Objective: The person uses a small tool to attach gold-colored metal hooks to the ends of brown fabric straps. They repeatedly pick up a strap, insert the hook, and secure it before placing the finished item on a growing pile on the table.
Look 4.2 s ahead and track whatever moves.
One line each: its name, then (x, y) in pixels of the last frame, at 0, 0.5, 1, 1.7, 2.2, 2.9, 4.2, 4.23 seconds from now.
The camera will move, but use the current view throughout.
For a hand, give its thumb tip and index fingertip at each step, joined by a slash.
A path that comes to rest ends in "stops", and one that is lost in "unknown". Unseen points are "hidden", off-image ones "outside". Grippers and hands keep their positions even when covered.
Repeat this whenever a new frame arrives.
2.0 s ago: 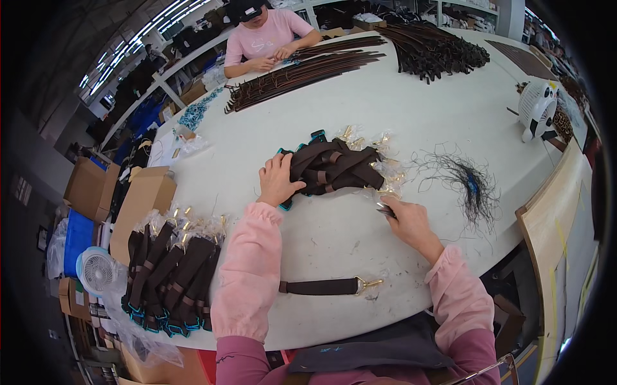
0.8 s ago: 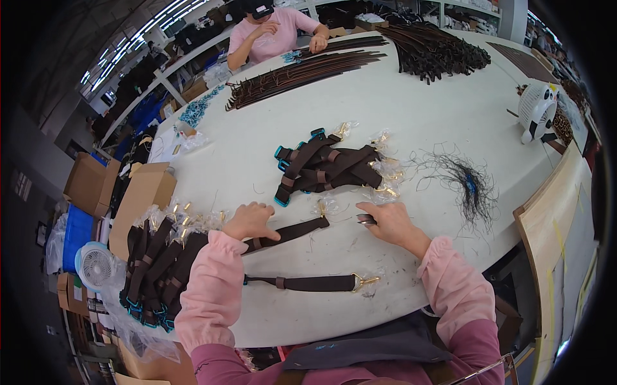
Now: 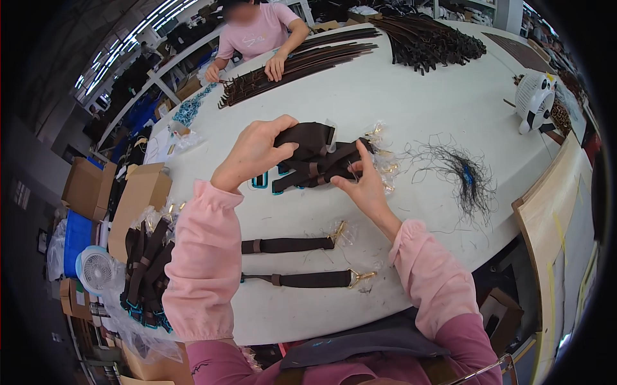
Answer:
small metal thread snips: (355, 173) (359, 206) (365, 221) (378, 207) (358, 212) (355, 216) (359, 215) (360, 211)
brown strap with gold hook and blue buckle: (281, 245) (281, 245) (291, 253) (297, 262) stops
brown strap with gold hook and blue buckle: (297, 140) (290, 216) (292, 220) (295, 230) (295, 231) (296, 232) (294, 236) (295, 237)
left hand: (292, 146)/(293, 133) (288, 226)/(286, 209) (325, 247)/(323, 244) (337, 224)/(342, 211) (338, 217)/(338, 215) (337, 220)/(338, 218) (328, 214)/(327, 212) (328, 214)/(327, 212)
right hand: (334, 177)/(357, 144) (366, 203)/(360, 194) (359, 228)/(362, 219) (377, 214)/(381, 212) (360, 219)/(359, 211) (358, 222)/(358, 215) (365, 219)/(363, 212) (366, 218)/(365, 210)

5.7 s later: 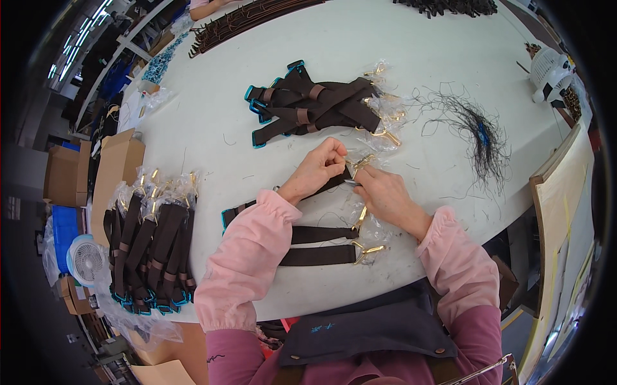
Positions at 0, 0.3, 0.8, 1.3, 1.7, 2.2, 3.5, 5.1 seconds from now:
small metal thread snips: (355, 182) (355, 184) (351, 184) (351, 184) (348, 185) (371, 190) (369, 196) (396, 164)
left hand: (343, 171)/(342, 161) (336, 190)/(331, 180) (334, 186)/(331, 178) (335, 188)/(332, 184) (333, 182)/(332, 178) (335, 208)/(334, 191) (334, 229)/(329, 210) (333, 224)/(331, 213)
right hand: (357, 192)/(362, 182) (357, 192)/(361, 182) (355, 194)/(359, 183) (355, 194)/(361, 183) (361, 197)/(356, 183) (368, 200)/(373, 187) (368, 206)/(369, 194) (395, 168)/(401, 158)

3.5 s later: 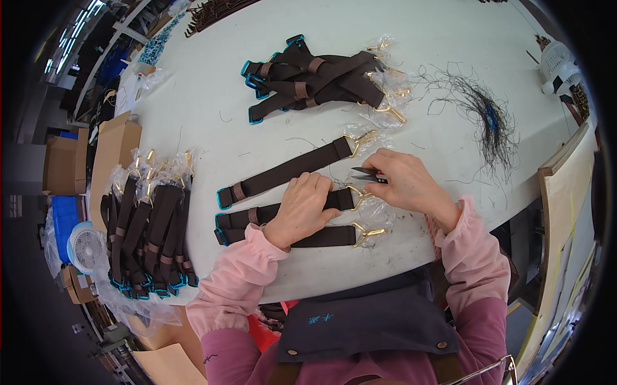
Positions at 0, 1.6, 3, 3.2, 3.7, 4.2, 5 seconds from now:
small metal thread snips: (371, 175) (401, 143) (351, 187) (350, 187) (357, 195) (378, 208) (366, 199)
left hand: (334, 209)/(329, 189) (333, 204)/(331, 192) (331, 188)/(330, 184) (330, 189)/(329, 184) (329, 185)/(326, 182) (343, 190)/(342, 181) (350, 189)/(348, 184)
right hand: (370, 185)/(371, 173) (400, 147)/(407, 136) (359, 197)/(356, 186) (356, 197)/(354, 185) (369, 204)/(370, 199) (381, 216)/(382, 203) (374, 208)/(378, 199)

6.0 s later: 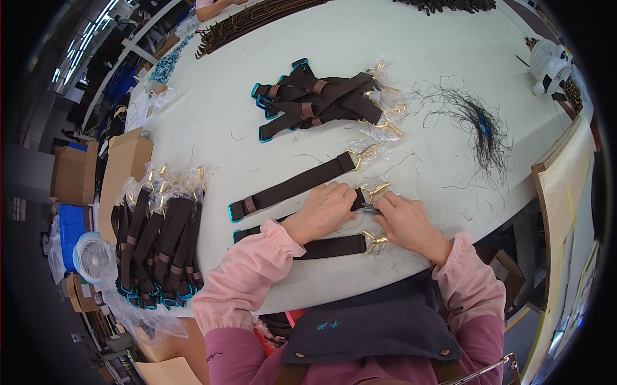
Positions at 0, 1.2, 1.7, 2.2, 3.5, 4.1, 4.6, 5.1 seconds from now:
small metal thread snips: (370, 209) (363, 212) (362, 211) (386, 183) (379, 194) (400, 175) (367, 184) (361, 187)
left hand: (352, 213)/(347, 203) (349, 205)/(346, 201) (350, 205)/(346, 202) (363, 217)/(348, 204) (332, 202)/(335, 194) (330, 199)/(327, 191) (337, 200)/(339, 196) (341, 192)/(342, 190)
right hand: (379, 219)/(383, 210) (373, 220)/(376, 213) (379, 221)/(375, 213) (385, 195)/(387, 185) (384, 207)/(383, 191) (399, 182)/(403, 171) (370, 193)/(373, 178) (371, 191)/(371, 184)

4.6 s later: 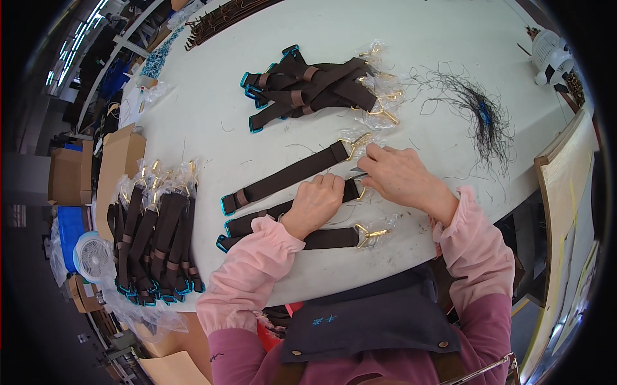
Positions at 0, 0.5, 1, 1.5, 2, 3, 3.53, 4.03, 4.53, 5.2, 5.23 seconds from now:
small metal thread snips: (362, 174) (356, 177) (354, 180) (353, 180) (353, 181) (351, 181) (373, 181) (374, 197) (369, 199) (361, 194) (361, 193)
left hand: (332, 191)/(333, 186) (335, 183)/(337, 181) (337, 181)/(338, 180) (332, 181)/(332, 179) (331, 188)/(332, 184) (336, 185)/(336, 182) (337, 175)/(337, 177) (345, 168)/(345, 172) (349, 198)/(344, 191) (350, 185)/(351, 175) (350, 185)/(352, 175)
right hand: (365, 184)/(368, 168) (366, 182)/(366, 174) (365, 183)/(363, 176) (364, 183)/(362, 177) (362, 185)/(358, 177) (360, 186)/(360, 182) (380, 194)/(379, 182) (378, 206)/(382, 195) (374, 207)/(381, 197) (369, 202)/(373, 197) (369, 202)/(373, 197)

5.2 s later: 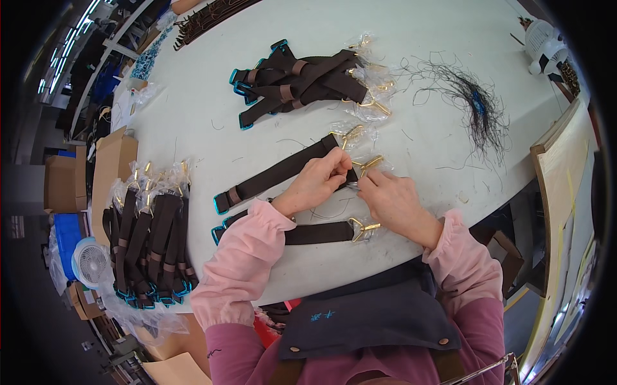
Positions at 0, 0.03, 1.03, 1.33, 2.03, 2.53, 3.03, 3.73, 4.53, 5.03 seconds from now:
small metal thread snips: (355, 187) (355, 187) (370, 197) (360, 185) (361, 183) (360, 183) (363, 179) (361, 164) (384, 162) (391, 200)
brown strap with gold hook and blue buckle: (291, 200) (291, 200) (293, 196) (293, 198) (293, 197) (294, 198) (293, 197) (295, 198) (290, 196) (276, 223)
left hand: (343, 179)/(344, 168) (343, 179)/(345, 168) (351, 180)/(351, 174) (348, 175)/(346, 173) (351, 175)/(347, 173) (353, 172)/(346, 173) (354, 169)/(348, 174) (352, 170)/(347, 174) (268, 213)/(264, 198) (258, 245)/(245, 213)
right hand: (363, 195)/(368, 190) (363, 195)/(368, 190) (375, 206)/(381, 197) (371, 194)/(373, 188) (368, 189)/(371, 181) (372, 189)/(371, 184) (369, 187)/(373, 179) (371, 185)/(372, 176) (392, 162)/(393, 152) (393, 205)/(398, 195)

